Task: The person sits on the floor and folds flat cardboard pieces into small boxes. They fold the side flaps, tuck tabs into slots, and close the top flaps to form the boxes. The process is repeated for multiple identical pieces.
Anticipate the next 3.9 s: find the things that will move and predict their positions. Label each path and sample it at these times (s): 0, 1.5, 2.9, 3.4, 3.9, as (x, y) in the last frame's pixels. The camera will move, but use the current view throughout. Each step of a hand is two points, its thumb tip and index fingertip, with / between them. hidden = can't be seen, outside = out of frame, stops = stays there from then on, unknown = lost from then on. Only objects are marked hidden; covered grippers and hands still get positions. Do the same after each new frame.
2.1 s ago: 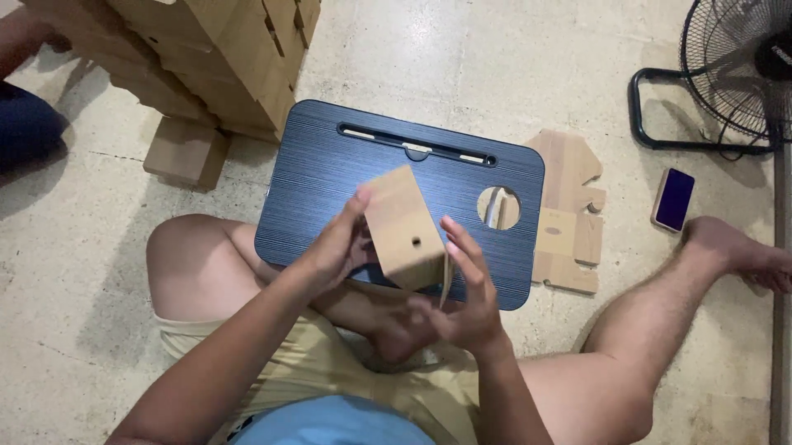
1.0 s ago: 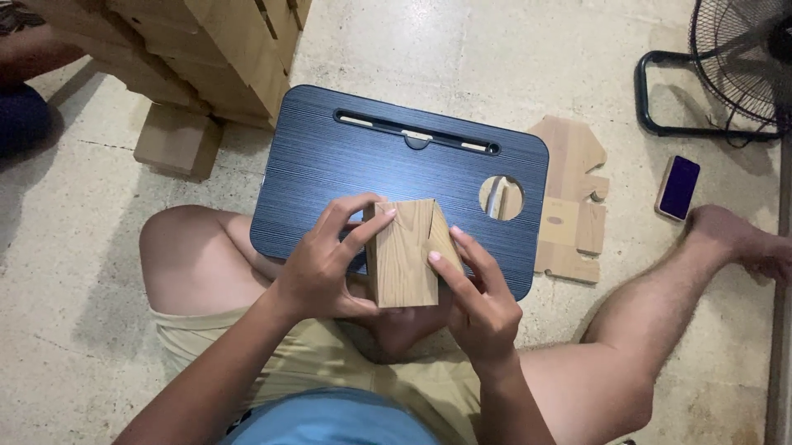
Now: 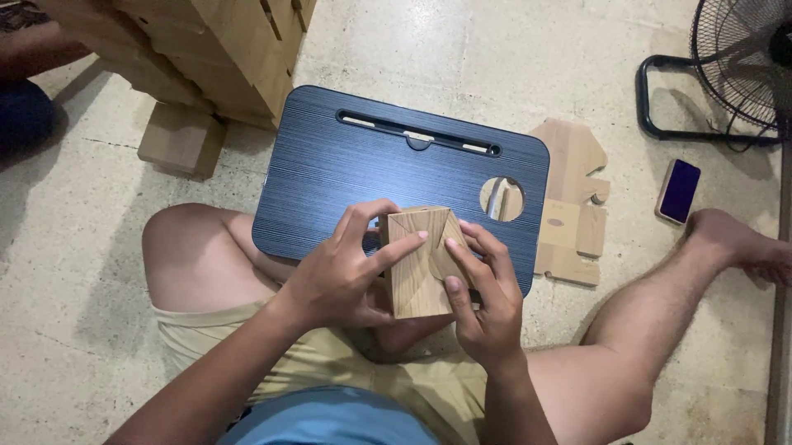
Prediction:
wood-grain cardboard box: (422, 262) (426, 263) (435, 285) (428, 292) (432, 294)
left hand: (411, 311)/(422, 237) (438, 322)/(415, 251) (434, 369)/(426, 284) (401, 377)/(416, 275) (411, 376)/(422, 282)
right hand: (453, 275)/(451, 240) (460, 278)/(457, 259) (483, 283)/(449, 219) (475, 277)/(448, 228) (471, 283)/(447, 235)

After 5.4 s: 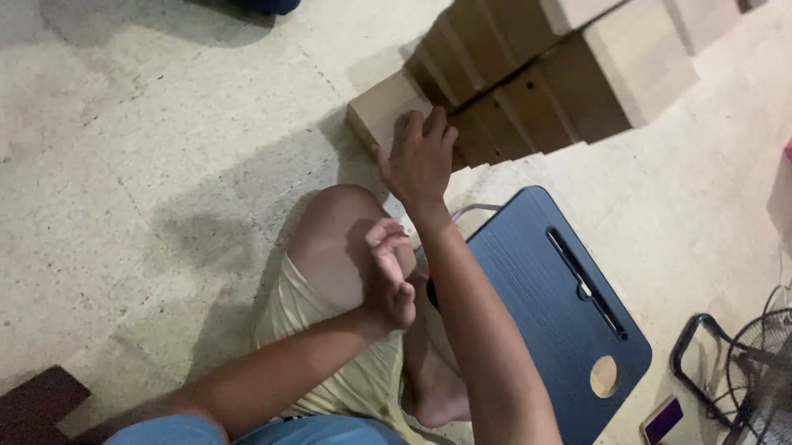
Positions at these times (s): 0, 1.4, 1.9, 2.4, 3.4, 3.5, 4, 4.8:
wood-grain cardboard box: (390, 114) (322, 69) stops
wood-grain foldable cardboard box blank: (641, 410) (641, 410) (602, 382) (607, 389) (580, 367) (586, 373) (675, 438) (541, 364)
left hand: (410, 291)/(406, 237) (553, 422)/(541, 402) outside (588, 444)/(589, 444) (593, 436)/(590, 435) (591, 437)/(589, 434) (594, 438)/(586, 435) (528, 387)/(557, 353)
right hand: (374, 151)/(408, 120) (635, 419)/(658, 420) (565, 405)/(599, 423) (569, 412)/(605, 431) (582, 416)/(585, 426) (590, 423)/(588, 429) outside outside

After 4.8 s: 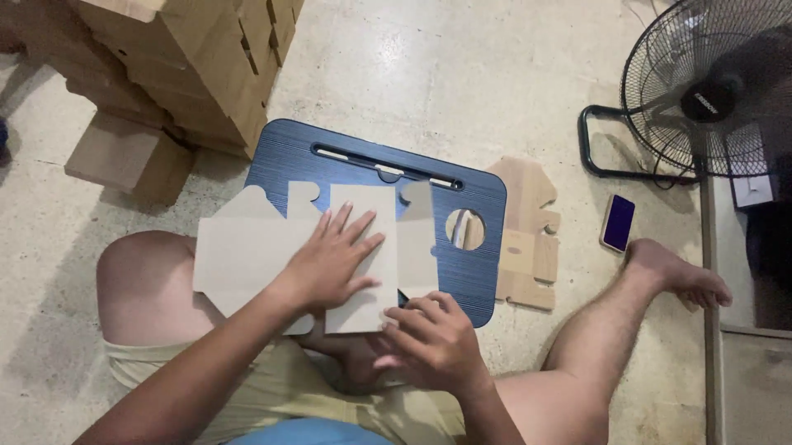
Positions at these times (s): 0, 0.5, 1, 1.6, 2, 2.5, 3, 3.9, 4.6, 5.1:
wood-grain foldable cardboard box blank: (328, 257) (358, 248) (358, 246) (361, 250) (422, 260) (418, 270) (372, 260) (374, 254) (371, 243) (381, 243)
left hand: (377, 282)/(384, 235) (407, 291)/(419, 235) (388, 248)/(411, 213) (385, 292)/(390, 237) (416, 291)/(421, 245) (343, 282)/(352, 244) (297, 207)/(340, 215) (414, 317)/(429, 260) (308, 219)/(266, 184) (282, 195)/(315, 203)
right hand: (376, 350)/(388, 325) (419, 289)/(464, 240) (397, 299)/(434, 245) (424, 294)/(444, 245) (523, 283)/(523, 273) (511, 281)/(519, 295) (381, 287)/(389, 255) (485, 256)/(446, 229) (407, 287)/(410, 249) (405, 285)/(408, 247)

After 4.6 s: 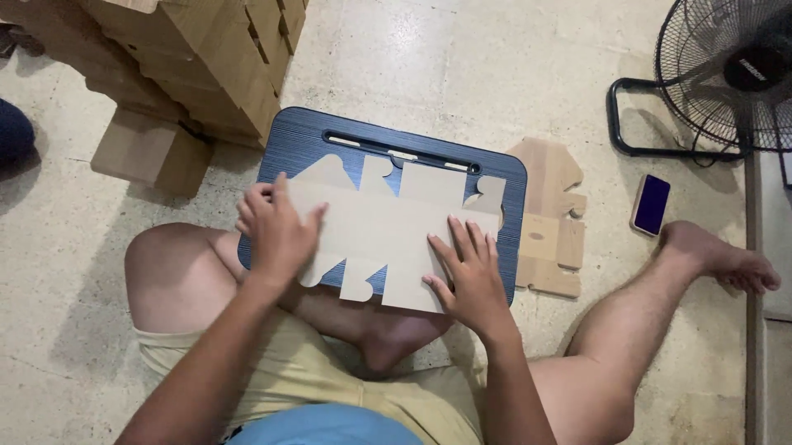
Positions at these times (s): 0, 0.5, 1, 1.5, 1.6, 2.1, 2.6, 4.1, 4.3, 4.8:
wood-grain foldable cardboard box blank: (386, 231) (396, 231) (417, 229) (388, 225) (385, 224) (377, 238) (378, 237) (395, 244) stops
left hand: (324, 208)/(281, 174) (294, 184)/(329, 192) (414, 292)/(406, 239) (420, 300)/(426, 250) (418, 293)/(425, 252) (401, 269)/(418, 258) (374, 264)/(390, 250) (344, 242)/(353, 230) (341, 240)/(350, 228) (319, 238)/(318, 235)
right hand: (423, 275)/(426, 237) (421, 274)/(424, 235) (421, 274)/(426, 235) (427, 283)/(433, 235) (428, 313)/(437, 242) (461, 288)/(462, 258) (458, 286)/(468, 243) (354, 305)/(345, 264) (382, 262)/(373, 234) (339, 291)/(321, 250)

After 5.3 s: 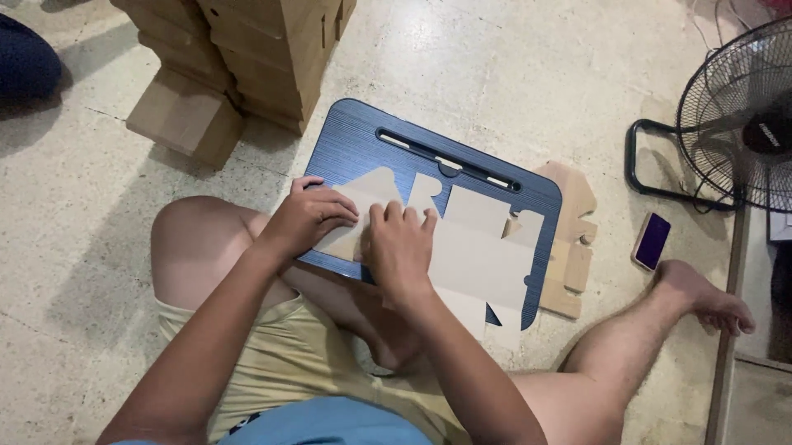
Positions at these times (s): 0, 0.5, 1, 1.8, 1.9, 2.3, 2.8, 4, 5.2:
wood-grain foldable cardboard box blank: (436, 250) (435, 243) (437, 249) (431, 255) (428, 255) (426, 255) (407, 248) (406, 248) (411, 240)
left hand: (353, 222)/(356, 223) (353, 221)/(354, 224) (350, 222)/(347, 223) (408, 260)/(366, 235) (407, 259)/(365, 234) (412, 258)/(358, 233) (423, 270)/(366, 221) (419, 262)/(363, 213) (439, 270)/(437, 274)
right hand: (366, 256)/(376, 216) (370, 213)/(396, 155) (386, 238)/(368, 208) (408, 237)/(413, 219) (410, 251)/(410, 229) (458, 247)/(460, 198) (447, 234)/(462, 199) (495, 273)/(487, 245) (474, 287)/(475, 286)

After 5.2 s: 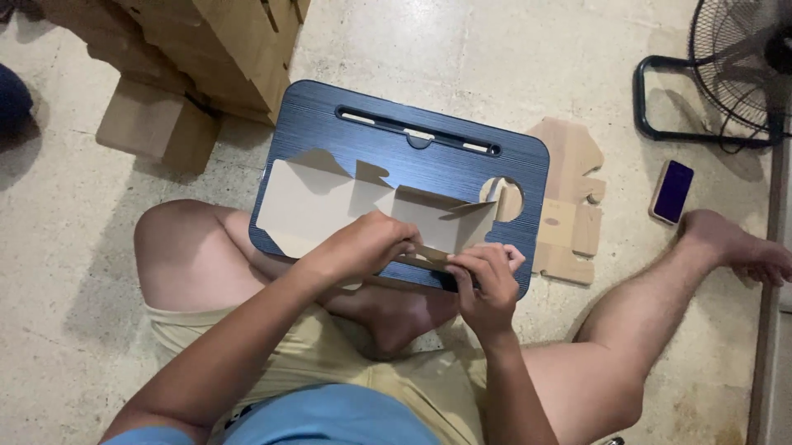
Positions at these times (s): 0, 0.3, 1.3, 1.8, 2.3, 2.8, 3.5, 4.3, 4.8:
wood-grain foldable cardboard box blank: (377, 219) (377, 213) (371, 226) (379, 213) (391, 208) (420, 209) (418, 199) (447, 192) (452, 189)
left hand: (412, 247)/(412, 251) (413, 246)/(411, 250) (326, 277)/(340, 265) (383, 252)/(383, 256) (402, 248)/(408, 252) (424, 279)/(406, 244) (396, 233)/(403, 235) (416, 244)/(422, 240) (398, 229)/(402, 219)
right hand: (448, 261)/(448, 260) (444, 252)/(447, 249) (434, 259)/(429, 262) (440, 258)/(429, 263) (433, 265)/(429, 269) (426, 297)/(425, 286) (437, 252)/(437, 259) (441, 238)/(437, 233) (456, 234)/(441, 231)

